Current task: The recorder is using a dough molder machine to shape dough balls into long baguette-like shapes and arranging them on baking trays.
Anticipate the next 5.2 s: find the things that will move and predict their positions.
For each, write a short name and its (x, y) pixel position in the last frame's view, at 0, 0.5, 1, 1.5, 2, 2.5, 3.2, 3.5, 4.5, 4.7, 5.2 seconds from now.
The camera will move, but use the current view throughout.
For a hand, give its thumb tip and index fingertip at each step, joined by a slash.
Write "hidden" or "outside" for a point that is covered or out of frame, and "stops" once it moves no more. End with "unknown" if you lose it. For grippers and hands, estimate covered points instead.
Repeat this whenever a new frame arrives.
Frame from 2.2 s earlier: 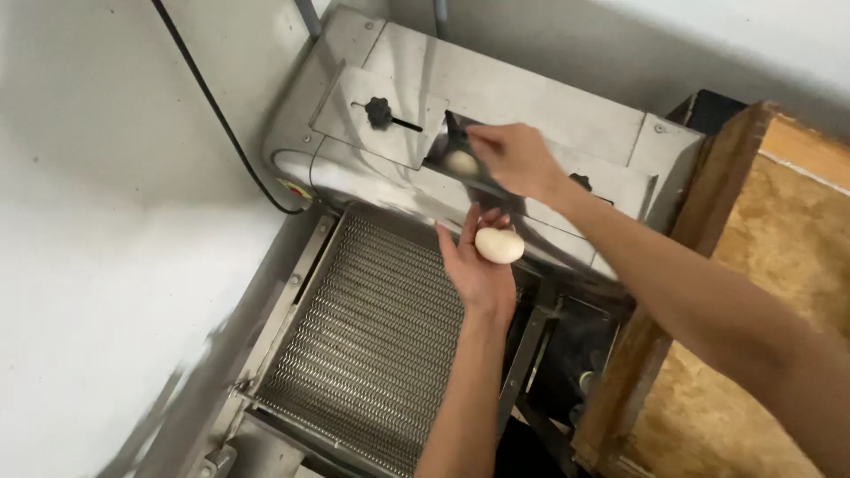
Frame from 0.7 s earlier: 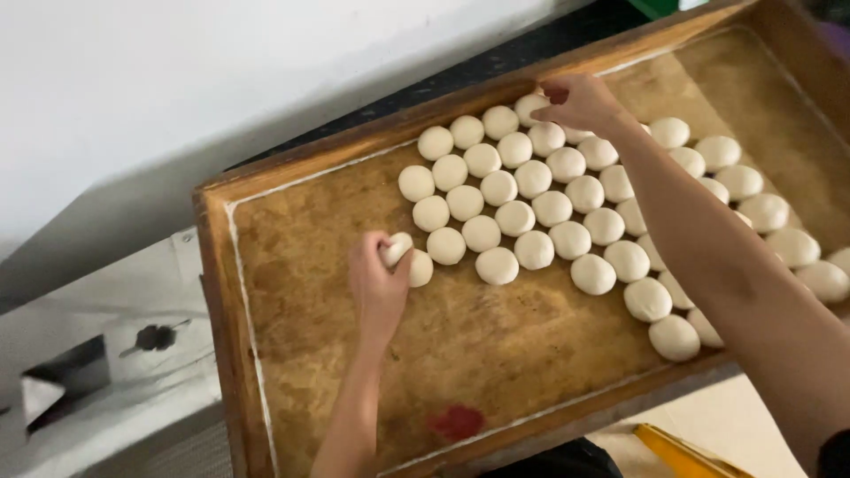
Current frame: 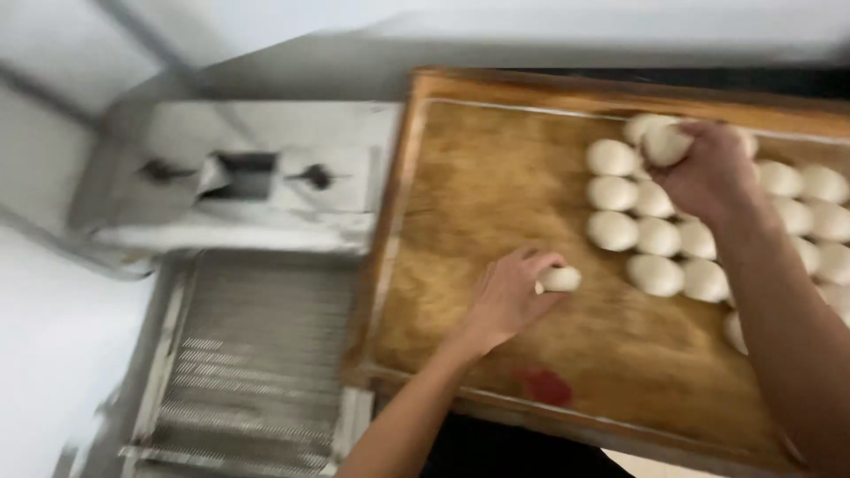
round dough ball: (401, 269) (283, 311) (296, 233) (261, 205) (232, 210) hidden hidden hidden hidden hidden hidden
round dough ball: (559, 279) (255, 272) (239, 188) hidden hidden hidden hidden hidden hidden hidden hidden
round dough ball: (667, 143) (246, 186) hidden hidden hidden hidden hidden hidden hidden hidden hidden
left hand: (564, 296)/(562, 267) (245, 276)/(263, 258) (241, 218)/(261, 201) (231, 223)/(266, 187) (248, 331)/(275, 296) outside outside outside outside outside outside
right hand: (700, 117)/(670, 108) (240, 193)/(240, 174) (238, 197)/(236, 172) (263, 220)/(257, 192) (322, 132)/(324, 121) outside outside outside outside outside outside

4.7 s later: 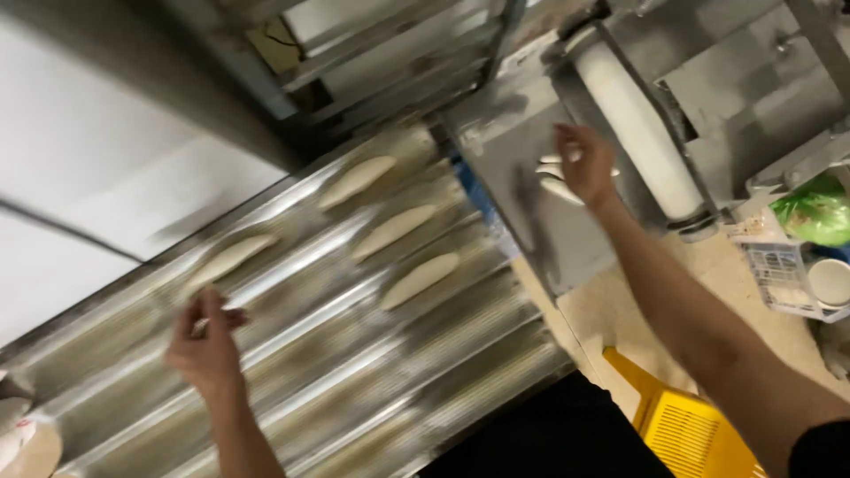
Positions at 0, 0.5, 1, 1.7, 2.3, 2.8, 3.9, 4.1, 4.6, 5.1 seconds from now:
elongated dough roll: hidden (584, 162) (312, 300) (279, 310) stops
elongated dough roll: hidden hidden (548, 206) (587, 152) (523, 237) (297, 369) (305, 353) stops
elongated dough roll: hidden hidden hidden hidden (593, 158) (593, 158) (562, 216) (515, 306) (468, 328) (468, 328)
left hand: (213, 289)/(211, 287) (515, 210)/(507, 202) (286, 293)/(297, 285) (321, 293)/(316, 293) (494, 231)/(477, 213) (271, 353)/(273, 351) (542, 240)/(527, 228) (484, 305)/(486, 295) (443, 341)/(414, 340) (542, 270)/(529, 264)
right hand: (550, 146)/(552, 130) (571, 180)/(576, 149) (340, 303)/(316, 280) (586, 161)/(603, 136) (540, 234)/(523, 205) (330, 359)/(312, 341) (590, 236)/(576, 206) (536, 312)/(512, 291) (558, 214)/(555, 203) (588, 179)/(590, 158)

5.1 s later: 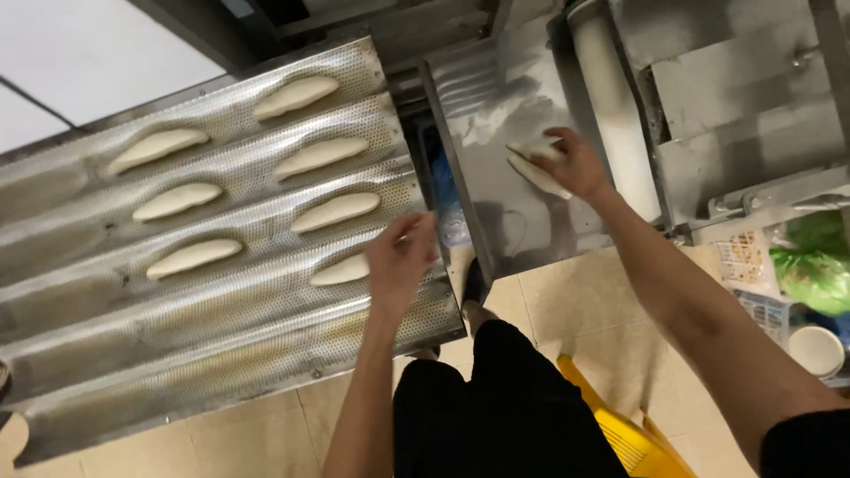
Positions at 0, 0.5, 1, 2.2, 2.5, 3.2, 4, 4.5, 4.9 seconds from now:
elongated dough roll: (539, 155) (440, 282) (391, 295) (421, 303) (421, 303) (421, 303) hidden hidden hidden
elongated dough roll: (538, 177) (538, 177) (538, 177) (109, 205) outside outside hidden hidden hidden
left hand: (427, 224)/(425, 219) (411, 289)/(424, 278) (357, 312)/(341, 327) (92, 201)/(123, 190) outside (268, 207)/(277, 189) outside outside outside
right hand: (536, 158)/(547, 138) (448, 298)/(436, 268) (434, 288)/(442, 269) (150, 200)/(143, 172) (25, 191)/(20, 180) (436, 160)/(435, 133) outside outside outside

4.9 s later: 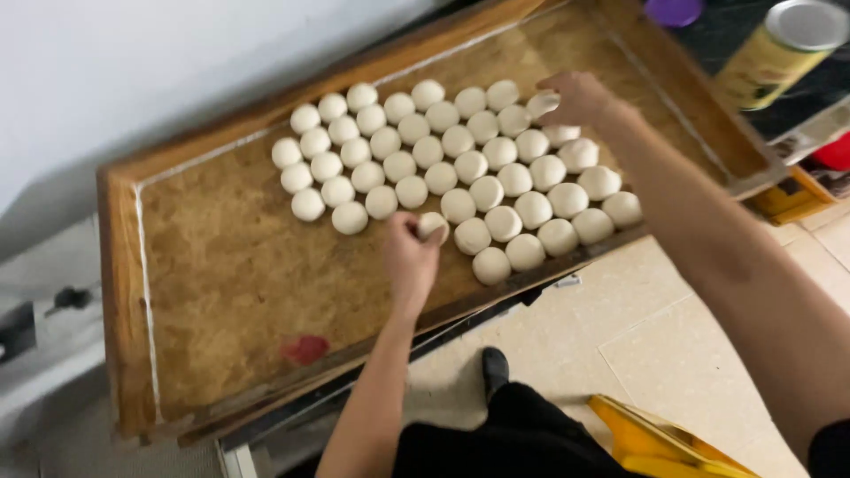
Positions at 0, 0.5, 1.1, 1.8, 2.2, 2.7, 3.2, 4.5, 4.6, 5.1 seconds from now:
round dough ball: (432, 227) (309, 288) (104, 389) (32, 377) (26, 371) outside hidden hidden hidden hidden
round dough ball: (471, 236) (476, 239) (107, 339) outside outside hidden hidden hidden hidden hidden
round dough ball: (542, 104) (603, 39) (97, 228) outside hidden hidden hidden hidden hidden hidden
round dough ball: (308, 204) (308, 204) (308, 204) (308, 204) (308, 204) (308, 204) (308, 204) (305, 256) (229, 284) (62, 443)
round dough ball: (349, 218) (349, 218) (349, 218) (349, 218) (349, 218) (349, 218) (349, 218) (326, 238) (246, 249) (29, 412)
round dough ball: hidden hidden hidden hidden hidden hidden hidden (569, 93) (424, 104) outside
left hand: (443, 230)/(419, 228) (500, 237)/(462, 260) (106, 350)/(109, 330) outside/(26, 347) (8, 403)/(32, 353) outside/(32, 363) (274, 211)/(277, 205) (331, 246)/(322, 234) (247, 261)/(246, 243) (6, 429)/(35, 403)
right hand: (540, 114)/(538, 81) (616, 22)/(602, 14) (109, 229)/(97, 209) outside/(1, 344) outside outside (316, 135)/(321, 123) (571, 171)/(563, 147) (439, 168)/(432, 145) outside

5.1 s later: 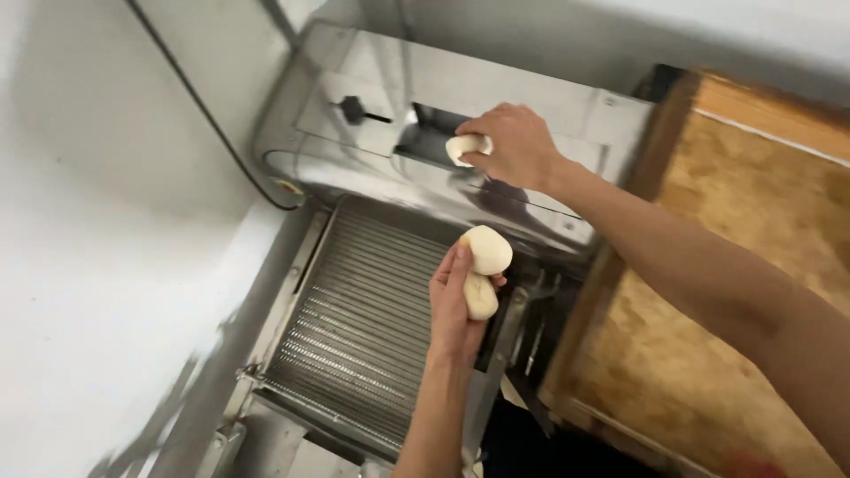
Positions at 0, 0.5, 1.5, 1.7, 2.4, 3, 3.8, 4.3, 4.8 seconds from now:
round dough ball: (479, 296) (481, 214) (440, 157) hidden hidden hidden hidden hidden hidden
round dough ball: (486, 248) (461, 162) hidden hidden hidden hidden hidden hidden hidden
left hand: (462, 246)/(481, 237) (447, 174)/(467, 163) (415, 270)/(453, 233) (373, 360)/(413, 321) outside outside outside outside outside
right hand: (461, 159)/(458, 134) (461, 169)/(462, 143) (479, 122)/(471, 107) (628, 156)/(618, 136) outside outside outside outside outside

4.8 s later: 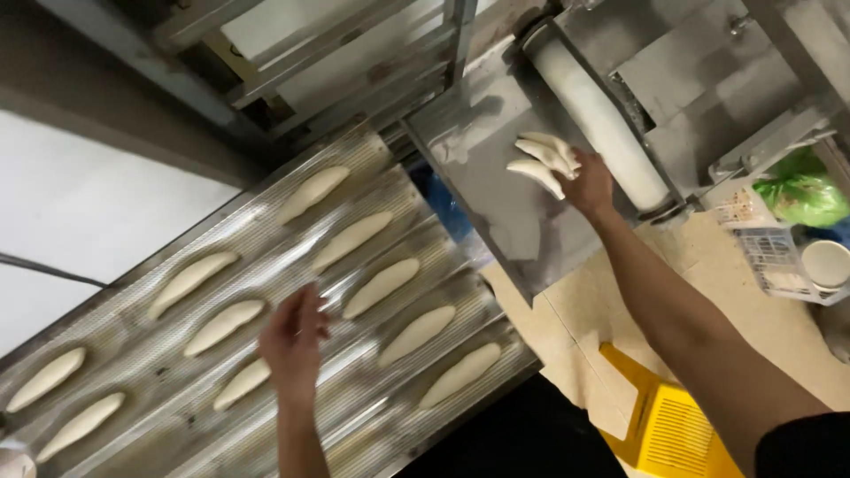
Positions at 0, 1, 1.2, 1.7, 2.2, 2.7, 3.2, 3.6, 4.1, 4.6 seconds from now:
elongated dough roll: (555, 149) (124, 461) (114, 459) stops
elongated dough roll: hidden hidden hidden (536, 141) (549, 140) (240, 445) outside stops
elongated dough roll: hidden hidden hidden hidden hidden hidden hidden (543, 134) (577, 121) (377, 367)
left hand: (314, 297)/(312, 287) (97, 466)/(108, 454) (87, 463)/(97, 462) (209, 376)/(201, 366) (445, 236)/(440, 217) (205, 454)/(223, 440) outside (258, 391)/(245, 385) (485, 259)/(475, 251) (357, 352)/(364, 340)
right hand: (553, 172)/(571, 149) (157, 456)/(152, 434) (144, 453)/(140, 442) (532, 137)/(536, 128) (546, 155)/(547, 139) (266, 448)/(251, 423) (216, 447)/(207, 432) (550, 129)/(554, 124) (571, 126)/(584, 102) (408, 366)/(381, 348)

